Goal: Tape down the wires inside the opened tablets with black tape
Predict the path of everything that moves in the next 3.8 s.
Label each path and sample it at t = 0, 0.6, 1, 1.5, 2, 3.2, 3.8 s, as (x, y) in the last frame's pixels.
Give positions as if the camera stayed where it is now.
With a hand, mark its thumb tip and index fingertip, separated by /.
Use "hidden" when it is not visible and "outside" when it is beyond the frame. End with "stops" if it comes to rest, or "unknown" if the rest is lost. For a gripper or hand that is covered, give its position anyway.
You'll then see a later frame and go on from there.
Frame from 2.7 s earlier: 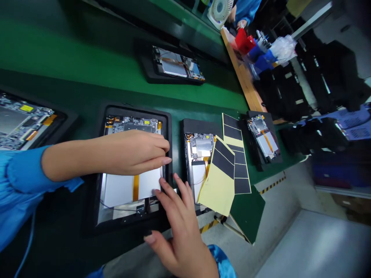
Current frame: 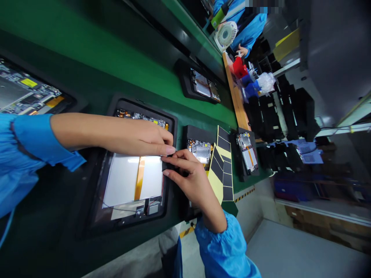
left hand: (174, 150)/(162, 157) (173, 151)/(164, 156) (174, 153)/(161, 159) (175, 152)/(162, 158) (175, 150)/(162, 156) (169, 163)/(152, 168) (87, 186)/(89, 153)
right hand: (164, 170)/(158, 158) (166, 178)/(160, 158) (175, 182)/(165, 174) (169, 198)/(166, 179) (158, 205)/(161, 179) (149, 208)/(157, 177) (164, 189)/(170, 165)

